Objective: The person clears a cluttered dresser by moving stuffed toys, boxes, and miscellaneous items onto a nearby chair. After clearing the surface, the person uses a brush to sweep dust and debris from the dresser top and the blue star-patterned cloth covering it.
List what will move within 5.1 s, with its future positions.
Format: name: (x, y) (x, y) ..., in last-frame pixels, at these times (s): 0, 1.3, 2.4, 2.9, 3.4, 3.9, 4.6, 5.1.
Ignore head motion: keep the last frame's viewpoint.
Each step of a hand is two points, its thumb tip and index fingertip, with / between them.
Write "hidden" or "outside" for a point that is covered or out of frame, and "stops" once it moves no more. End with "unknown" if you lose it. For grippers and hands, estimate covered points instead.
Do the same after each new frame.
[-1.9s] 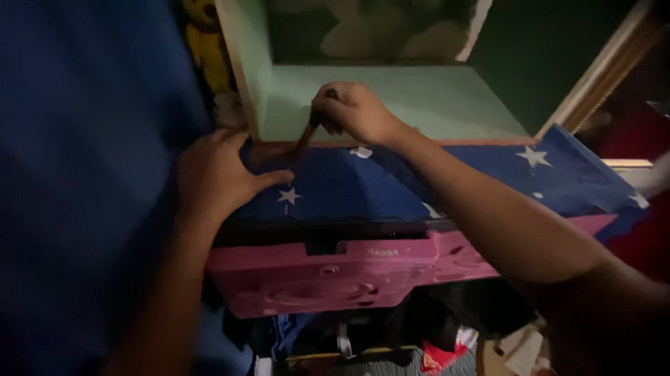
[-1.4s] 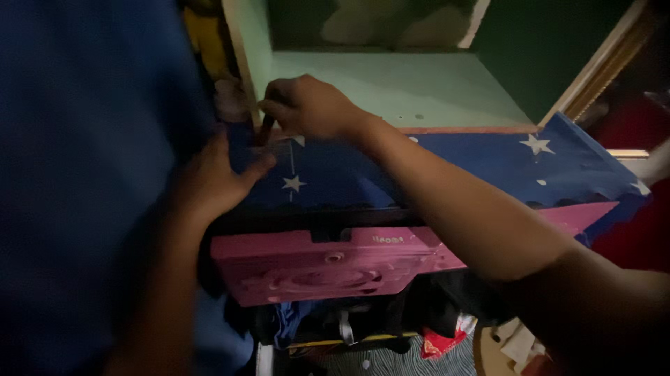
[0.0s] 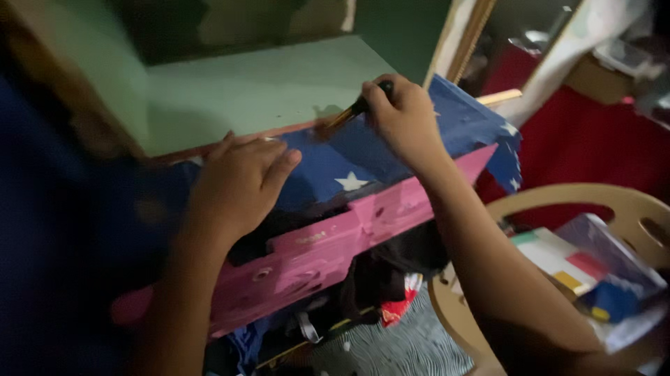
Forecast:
makeup brush with black and gold handle: (349, 113) (506, 23) (409, 42) (413, 30) (428, 45) (465, 56) (475, 91) (502, 91)
left hand: (292, 155)/(283, 154) (491, 98)/(469, 78) (530, 104)/(494, 103) (514, 101)/(484, 98) (515, 103)/(485, 95) (508, 108)/(487, 109) (492, 133)/(443, 94) (493, 150)/(457, 108)
right hand: (364, 93)/(364, 106) outside/(523, 7) (411, 12)/(407, 22) (423, 3)/(420, 13) (438, 20)/(435, 40) (468, 36)/(467, 53) (484, 48)/(475, 69) (499, 46)/(491, 66)

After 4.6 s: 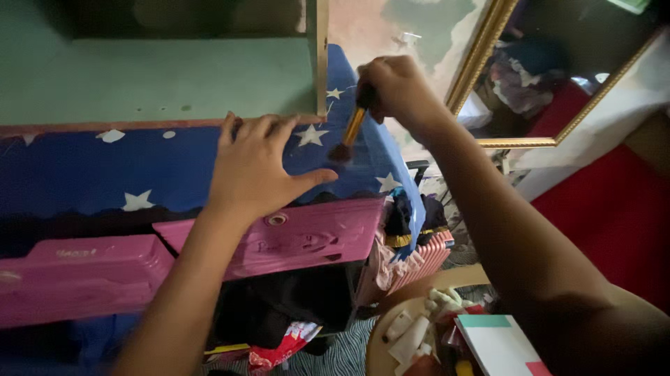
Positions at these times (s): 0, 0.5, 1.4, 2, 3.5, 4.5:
makeup brush with black and gold handle: (355, 122) (390, 129) (377, 125) (354, 159) (288, 129) (286, 115)
left hand: (335, 181)/(292, 118) (314, 204)/(294, 139) (292, 192)/(275, 144) (252, 181)/(223, 124) (202, 202)/(191, 132) (199, 182)/(191, 130)
right hand: (364, 68)/(360, 94) (381, 68)/(384, 93) (403, 91)/(400, 116) (362, 95)/(359, 131) (305, 100)/(305, 116) (290, 102)/(302, 106)

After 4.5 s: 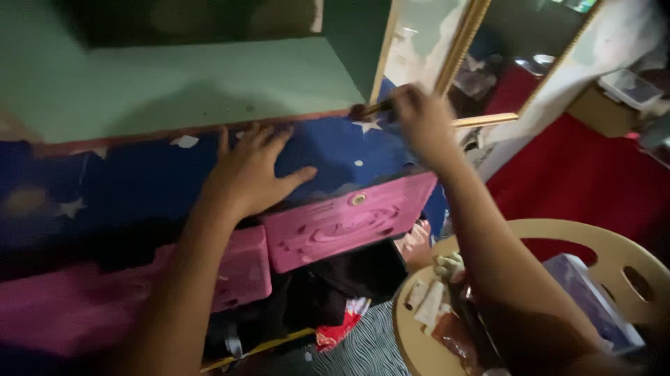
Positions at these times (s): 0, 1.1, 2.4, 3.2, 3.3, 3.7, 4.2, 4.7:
makeup brush with black and gold handle: (379, 107) (357, 102) (300, 104) (335, 112) (297, 126) (317, 125) (330, 160) (281, 170)
left hand: (311, 174)/(283, 129) (373, 215)/(377, 149) (355, 244)/(372, 167) (366, 213)/(363, 159) (368, 224)/(368, 166) (359, 233)/(368, 181) (348, 259)/(369, 232) (246, 239)/(235, 237)
right hand: (389, 94)/(389, 98) (364, 76)/(366, 89) (326, 76)/(321, 93) (338, 76)/(345, 96) (324, 82)/(326, 101) (336, 91)/(336, 112) (351, 109)/(349, 136) (299, 120)/(298, 146)

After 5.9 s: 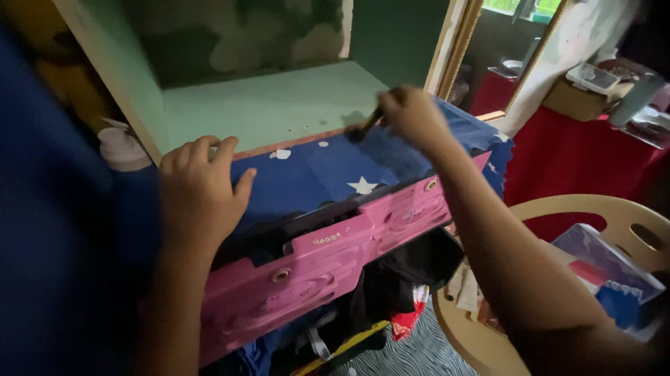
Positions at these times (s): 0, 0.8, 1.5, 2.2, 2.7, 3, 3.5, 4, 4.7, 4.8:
makeup brush with black and gold handle: (373, 119) (292, 139) (266, 139) (197, 154) (137, 158) (161, 160) (185, 158) (171, 173) (221, 147) (217, 192)
left hand: (249, 173)/(228, 139) (193, 169)/(183, 152) (186, 181)/(169, 197) (70, 164)/(93, 176) (78, 178)/(93, 175) (73, 173)/(95, 177) (83, 181)/(79, 165) (71, 199)/(82, 190) (98, 228)/(107, 213) (109, 227)/(117, 213)
right hand: (377, 92)/(378, 108) (322, 104)/(316, 113) (272, 107)/(275, 121) (214, 120)/(215, 135) (151, 142)/(138, 145) (165, 148)/(163, 144) (178, 133)/(189, 141) (185, 150)/(169, 138) (221, 130)/(225, 138) (213, 145)/(219, 163)

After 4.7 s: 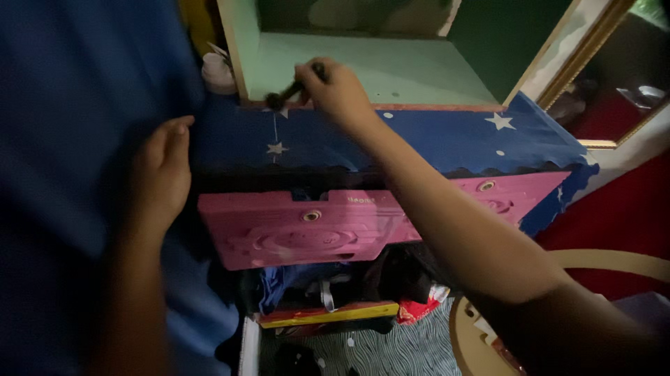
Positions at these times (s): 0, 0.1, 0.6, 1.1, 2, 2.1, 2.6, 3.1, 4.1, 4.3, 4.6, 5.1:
makeup brush with black and gold handle: (292, 89) (278, 127) (302, 126) (330, 132) (382, 122) (381, 111) (424, 122) (455, 138) (417, 100) (366, 137) (303, 140) (267, 97)
left hand: (182, 123)/(191, 116) (190, 124)/(198, 119) (214, 131)/(218, 121) (238, 134)/(234, 119) (295, 133)/(292, 111) (298, 136)/(294, 116) (324, 132)/(319, 112) (370, 140)/(366, 120) (278, 127)/(276, 106) (232, 118)/(233, 98) (220, 115)/(225, 100) (211, 105)/(217, 93)
right hand: (297, 72)/(298, 82) (286, 83)/(287, 103) (317, 87)/(314, 110) (345, 90)/(340, 113) (409, 79)/(396, 100) (410, 83)/(400, 98) (452, 80)/(438, 101) (477, 94)/(467, 118) (452, 83)/(437, 93) (398, 100)/(385, 117) (337, 99)/(326, 112) (271, 75)/(269, 86)

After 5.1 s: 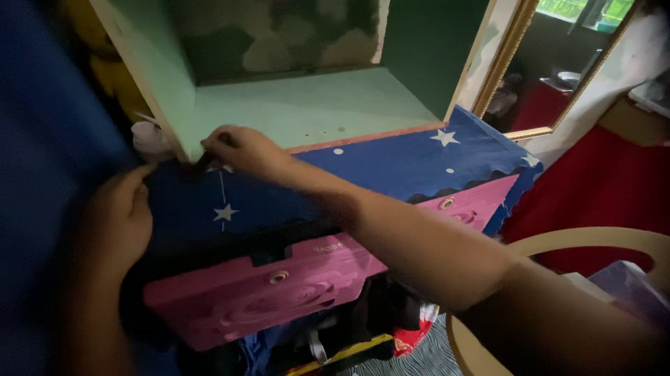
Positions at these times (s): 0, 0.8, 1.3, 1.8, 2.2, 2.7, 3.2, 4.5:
makeup brush with black and gold handle: (205, 160) (215, 203) (284, 206) (424, 179) (357, 204) (415, 174) (501, 239) outside
left hand: (141, 185)/(148, 169) (158, 187)/(147, 173) (241, 203)/(238, 178) (368, 253)/(361, 224) (351, 238)/(327, 259) (390, 232)/(388, 214) (483, 269)/(486, 254) (568, 359)/(563, 330)
right hand: (204, 139)/(205, 148) (216, 153)/(208, 167) (286, 152)/(282, 175) (433, 128)/(423, 144) (376, 177)/(369, 185) (437, 180)/(432, 179) (513, 225)/(514, 227) (613, 362)/(614, 374)

